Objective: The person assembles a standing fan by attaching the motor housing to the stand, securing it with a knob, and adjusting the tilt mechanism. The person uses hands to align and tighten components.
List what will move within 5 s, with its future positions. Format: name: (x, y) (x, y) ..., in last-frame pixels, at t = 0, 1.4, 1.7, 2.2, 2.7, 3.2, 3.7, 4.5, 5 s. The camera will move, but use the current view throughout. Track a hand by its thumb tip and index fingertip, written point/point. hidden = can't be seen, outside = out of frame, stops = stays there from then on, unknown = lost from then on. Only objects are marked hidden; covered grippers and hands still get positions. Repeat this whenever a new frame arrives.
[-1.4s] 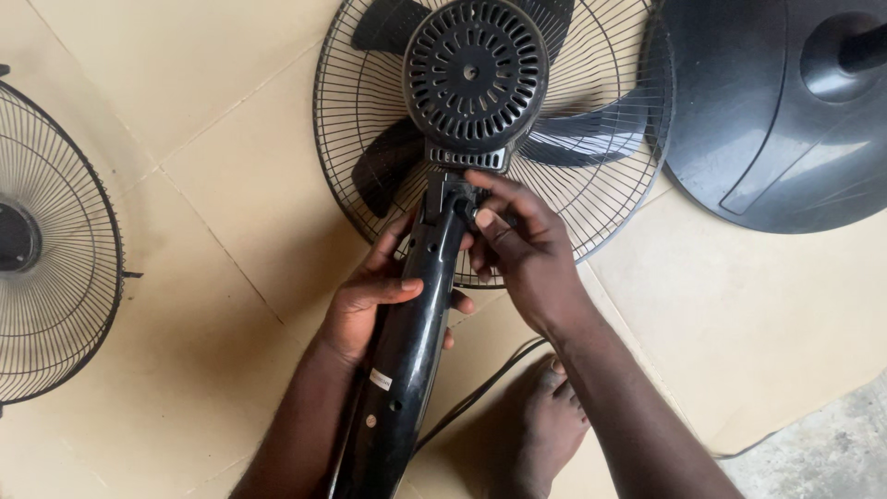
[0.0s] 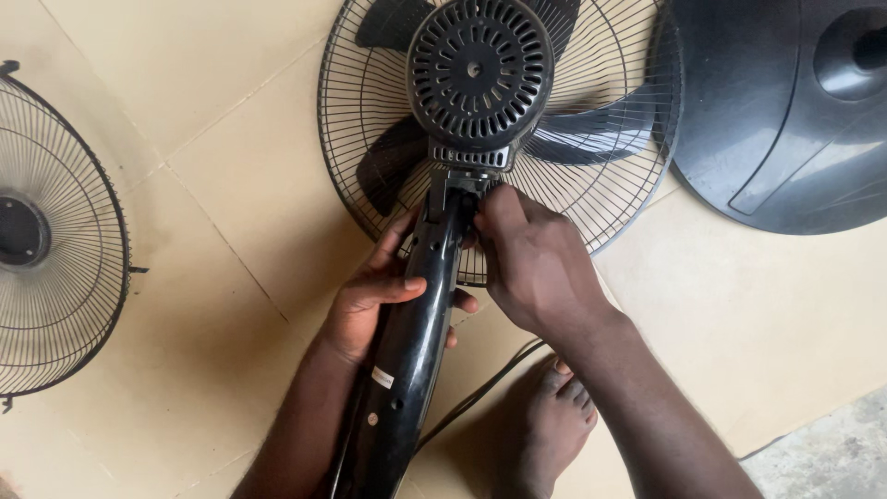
black fan head with neck: (471, 118) (471, 119) (472, 119) (479, 114) (479, 115) (483, 117) (486, 106) (486, 114) (486, 118)
small black knob: hidden (468, 212) (472, 213) (463, 215) (471, 203) (472, 214) (485, 206) (471, 212) (486, 219)
right hand: (488, 226)/(496, 221) (475, 223)/(485, 208) (484, 210)/(479, 227) (457, 231)/(457, 199) (476, 219)/(478, 191) (473, 230)/(479, 202) (509, 224)/(508, 205) (473, 227)/(477, 202) (514, 221)/(505, 206)

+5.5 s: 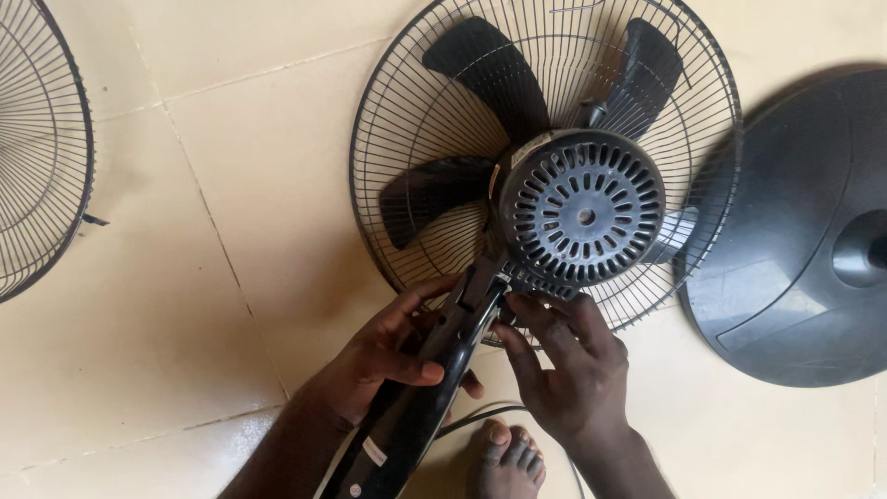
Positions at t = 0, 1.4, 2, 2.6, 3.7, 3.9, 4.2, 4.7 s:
left hand: (435, 372)/(464, 278) (434, 374)/(457, 278) (438, 372)/(459, 277) (438, 371)/(459, 276) (435, 376)/(458, 283) (440, 377)/(463, 282) (436, 376)/(460, 279) (457, 380)/(474, 281)
right hand: (502, 333)/(516, 299) (494, 330)/(496, 321) (494, 327)/(515, 291) (497, 322)/(507, 295) (509, 319)/(517, 302) (533, 301)/(521, 299) (508, 331)/(521, 296) (542, 296)/(525, 332)

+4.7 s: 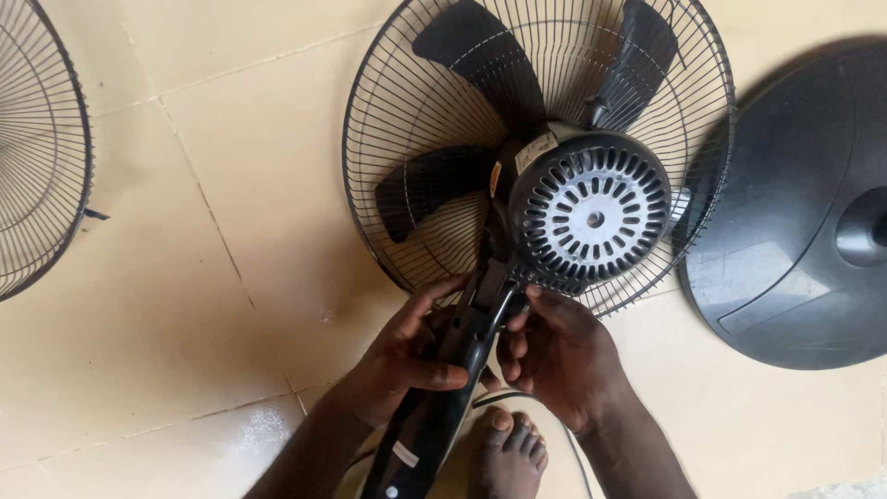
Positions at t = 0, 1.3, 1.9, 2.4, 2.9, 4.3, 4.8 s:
black fan head with neck: (559, 219) (556, 219) (553, 219) (564, 216) (562, 211) (543, 180) (551, 183)
small black knob: (517, 305) (517, 305) (510, 300) (520, 296) (535, 313) (649, 350) (649, 350)
metal bolt: hidden hidden hidden hidden (516, 298) (633, 338) (633, 338)
left hand: (458, 376)/(473, 275) (453, 376)/(466, 276) (453, 373)/(466, 284) (457, 368)/(468, 271) (455, 369)/(472, 272) (479, 290)/(473, 236) (468, 298)/(468, 236)
right hand: (541, 289)/(525, 325) (507, 311)/(518, 286) (527, 311)/(523, 299) (513, 311)/(526, 288) (526, 307)/(527, 301) (561, 371)/(564, 363) (525, 396)/(526, 387)

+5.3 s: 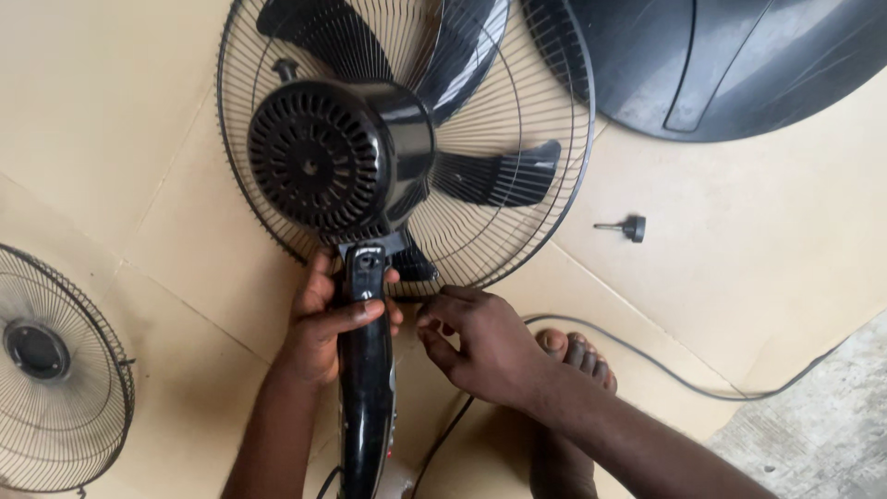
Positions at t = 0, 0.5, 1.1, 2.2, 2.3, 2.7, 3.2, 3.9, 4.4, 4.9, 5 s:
black fan head with neck: (349, 173) (355, 179) (355, 172) (365, 168) (370, 165) (370, 165) (370, 165) (370, 165) (360, 175) stops
small black knob: (635, 227) (635, 227) (635, 227) (633, 238) (633, 241) (585, 276) (565, 283) (338, 331) hidden hidden hidden
metal bolt: (608, 226) (608, 226) (608, 226) (602, 236) (597, 241) (567, 287) (552, 295) (475, 247) (387, 264) stops
left hand: (374, 309)/(357, 240) (372, 305)/(357, 247) (372, 311)/(361, 250) (375, 300)/(332, 256) (362, 283)/(326, 284) (581, 301)/(576, 274) (562, 299)/(556, 261) (337, 304)/(339, 309) (362, 268)/(341, 297) (358, 267)/(329, 302) (360, 265)/(329, 300)
right hand: (428, 338)/(423, 328) (380, 417)/(411, 393) (362, 428)/(382, 376) (626, 253)/(629, 223) (623, 254)/(627, 234) (592, 292)/(601, 274) (583, 276)/(575, 265) (500, 271)/(503, 267) (401, 285)/(406, 281) (399, 265)/(393, 265) (398, 265)/(395, 268)

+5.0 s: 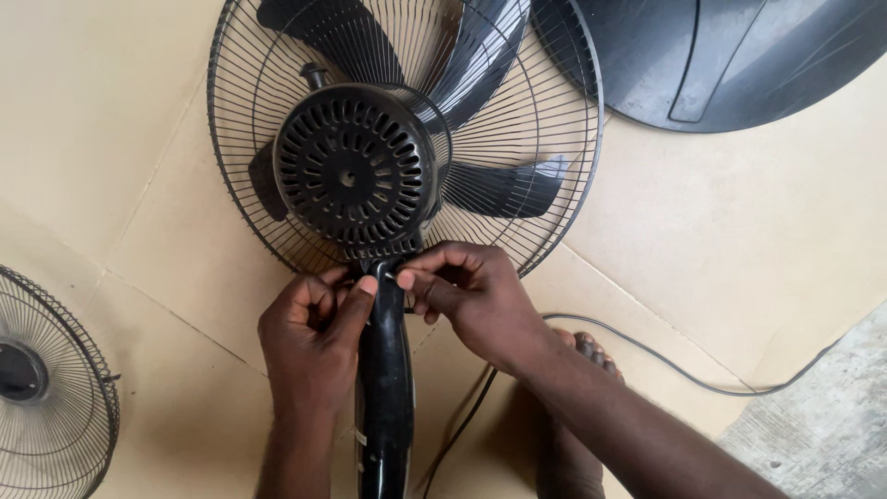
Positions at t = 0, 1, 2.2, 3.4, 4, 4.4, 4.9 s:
black fan head with neck: (363, 187) (362, 186) (365, 181) (376, 173) stops
metal bolt: (391, 276) (388, 272) hidden (373, 277) (383, 270) hidden hidden
left hand: (366, 280)/(336, 320) (362, 283)/(332, 320) (388, 295)/(352, 302) (392, 302)/(364, 271) (394, 297)/(365, 270) (394, 301)/(363, 270) (392, 303)/(373, 264)
right hand: (407, 279)/(403, 281) (404, 278)/(413, 296) (395, 269)/(416, 291) (384, 290)/(398, 267) (404, 249)/(429, 277) (387, 266)/(410, 291) (386, 284)/(412, 278)

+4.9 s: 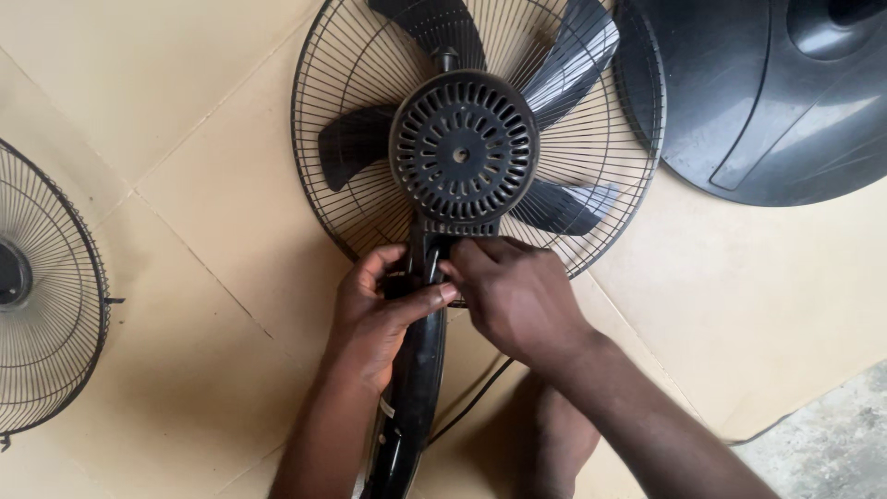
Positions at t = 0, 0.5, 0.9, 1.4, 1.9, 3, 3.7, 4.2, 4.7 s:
right hand: (448, 271)/(470, 271) (472, 283)/(468, 271) (447, 267)/(470, 269) (446, 257)/(458, 281) (459, 280)/(469, 265) (471, 268)/(474, 265) (451, 261)/(461, 273) (480, 279)/(474, 263) (472, 266)/(477, 258)

